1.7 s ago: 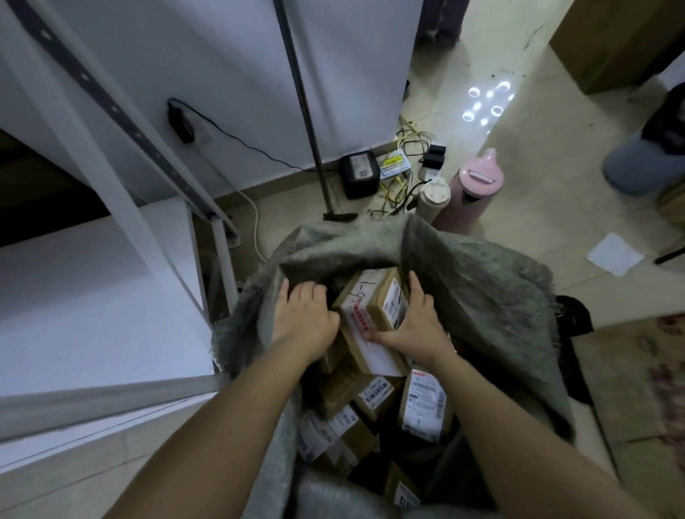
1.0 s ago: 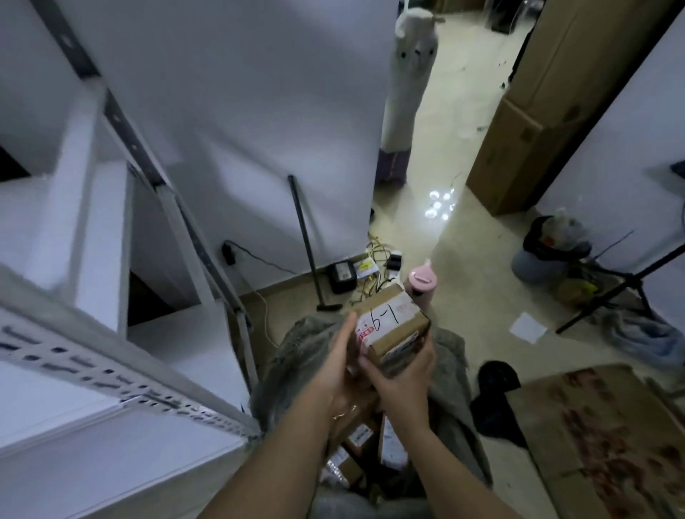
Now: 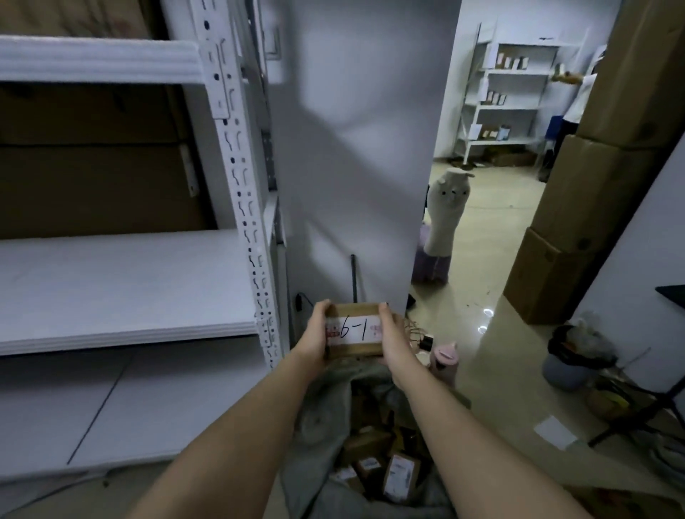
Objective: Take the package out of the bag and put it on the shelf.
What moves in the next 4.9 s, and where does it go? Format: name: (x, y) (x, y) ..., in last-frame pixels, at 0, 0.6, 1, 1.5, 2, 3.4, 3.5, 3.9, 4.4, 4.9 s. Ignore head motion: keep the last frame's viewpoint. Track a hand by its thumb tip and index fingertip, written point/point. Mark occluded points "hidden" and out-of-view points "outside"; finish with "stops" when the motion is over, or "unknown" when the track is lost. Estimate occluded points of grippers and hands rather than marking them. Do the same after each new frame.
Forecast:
small cardboard box with white and red tape, marked 6-1: (353, 330) (168, 313) outside outside outside outside outside outside outside outside
left hand: (333, 302)/(352, 321) (82, 282)/(120, 304) outside outside outside outside outside outside outside outside
right hand: (383, 301)/(376, 314) (169, 279)/(179, 294) outside outside outside outside outside outside outside outside

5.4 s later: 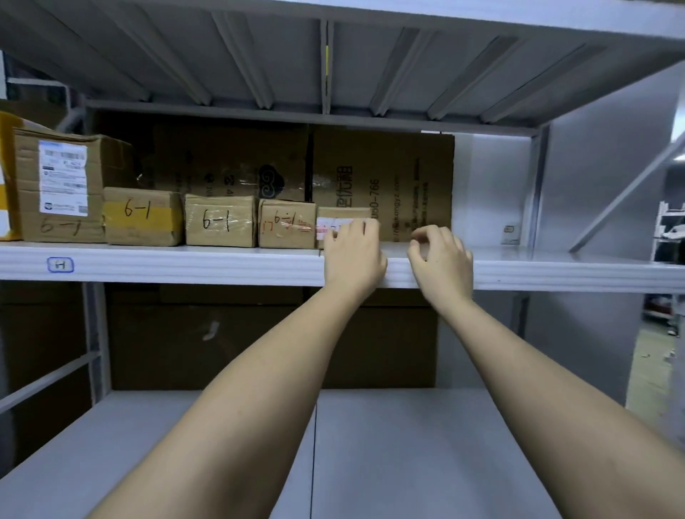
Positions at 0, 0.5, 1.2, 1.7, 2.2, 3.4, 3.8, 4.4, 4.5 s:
left hand: (375, 246)/(372, 226) (552, 406)/(542, 377) outside outside outside outside outside outside outside
right hand: (415, 238)/(414, 231) (621, 394)/(607, 379) outside outside outside outside outside outside outside

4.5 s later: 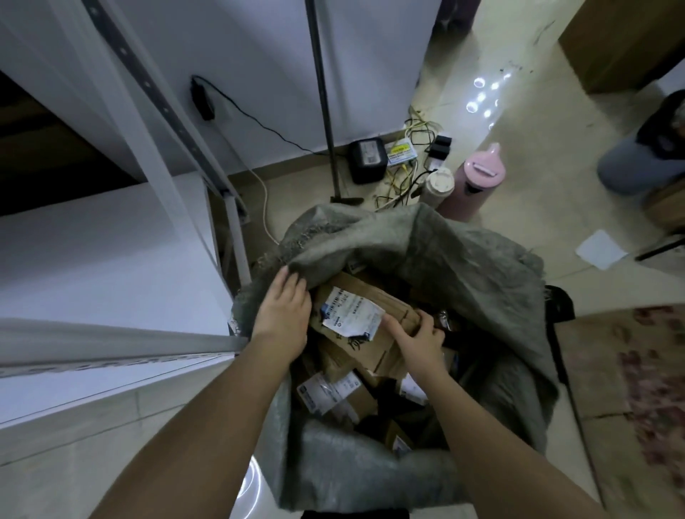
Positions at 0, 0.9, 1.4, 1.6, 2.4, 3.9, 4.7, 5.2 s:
tall cardboard box with black characters and shipping label, marked 6-1: (364, 323) (422, 380) (562, 373) outside hidden hidden hidden hidden
left hand: (309, 317)/(311, 278) (435, 395)/(390, 370) (579, 424)/(464, 350) (683, 430)/(469, 319) unknown
right hand: (385, 314)/(416, 307) (449, 433)/(454, 422) (573, 359)/(537, 336) outside/(607, 300) unknown

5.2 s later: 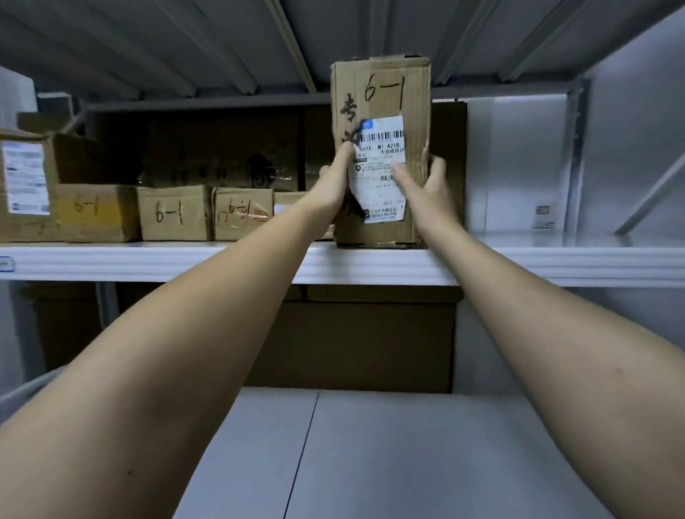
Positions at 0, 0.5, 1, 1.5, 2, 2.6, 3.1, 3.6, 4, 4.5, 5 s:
tall cardboard box with black characters and shipping label, marked 6-1: (381, 152) (374, 161) (369, 165) (370, 164) (367, 169) (367, 169) (367, 169) hidden hidden hidden hidden
left hand: (365, 138)/(361, 161) (349, 179)/(343, 194) (339, 191)/(334, 193) (330, 191)/(333, 195) (306, 182)/(311, 187) (397, 228)/(393, 230) outside outside outside outside outside
right hand: (392, 164)/(412, 163) (384, 174)/(400, 176) (383, 180)/(401, 184) (387, 184)/(402, 188) (401, 173)/(425, 176) (485, 227)/(475, 231) outside outside outside outside outside

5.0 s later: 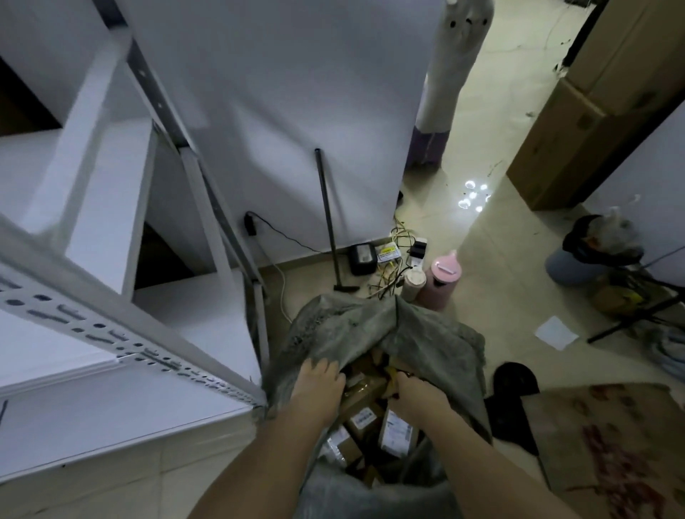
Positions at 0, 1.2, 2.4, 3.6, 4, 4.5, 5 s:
long cardboard box with yellow tape, marked 6-2: hidden (344, 343) (345, 349) (363, 375) (354, 366) (354, 392) (361, 385)
gray-green woven sack: (375, 407) (380, 392) (390, 400) (396, 423) (397, 416) (392, 419) (392, 419)
left hand: (335, 398)/(341, 364) (300, 347)/(316, 320) (318, 358)/(319, 336) (307, 355)/(313, 329) (307, 367)/(313, 341) (351, 384)/(348, 399) (377, 380)/(343, 383)
right hand: (388, 395)/(395, 391) (363, 315)/(362, 301) (347, 347)/(365, 332) (374, 364)/(388, 353) (349, 367)/(373, 351) (352, 395)/(397, 381) (363, 403)/(420, 372)

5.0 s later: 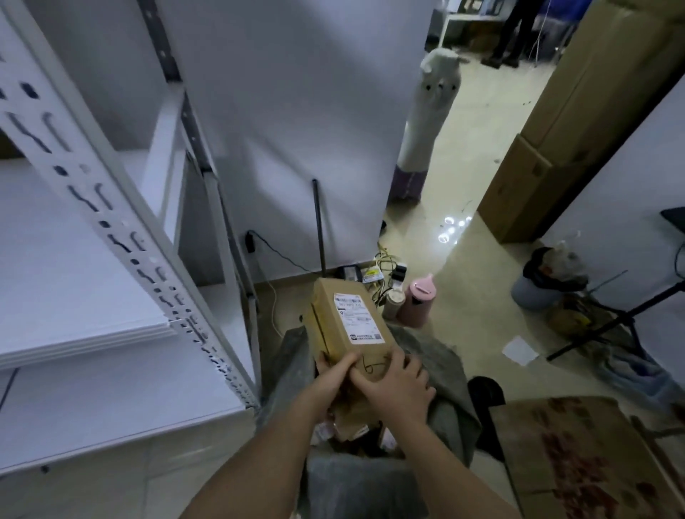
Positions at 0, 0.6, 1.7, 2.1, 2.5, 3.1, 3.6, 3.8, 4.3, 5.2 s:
long cardboard box with yellow tape, marked 6-2: (351, 348) (403, 426) hidden hidden hidden hidden hidden hidden hidden hidden
left hand: (363, 346)/(335, 359) (384, 455)/(354, 427) unknown
right hand: (352, 363)/(395, 346) (430, 399)/(409, 404) outside unknown

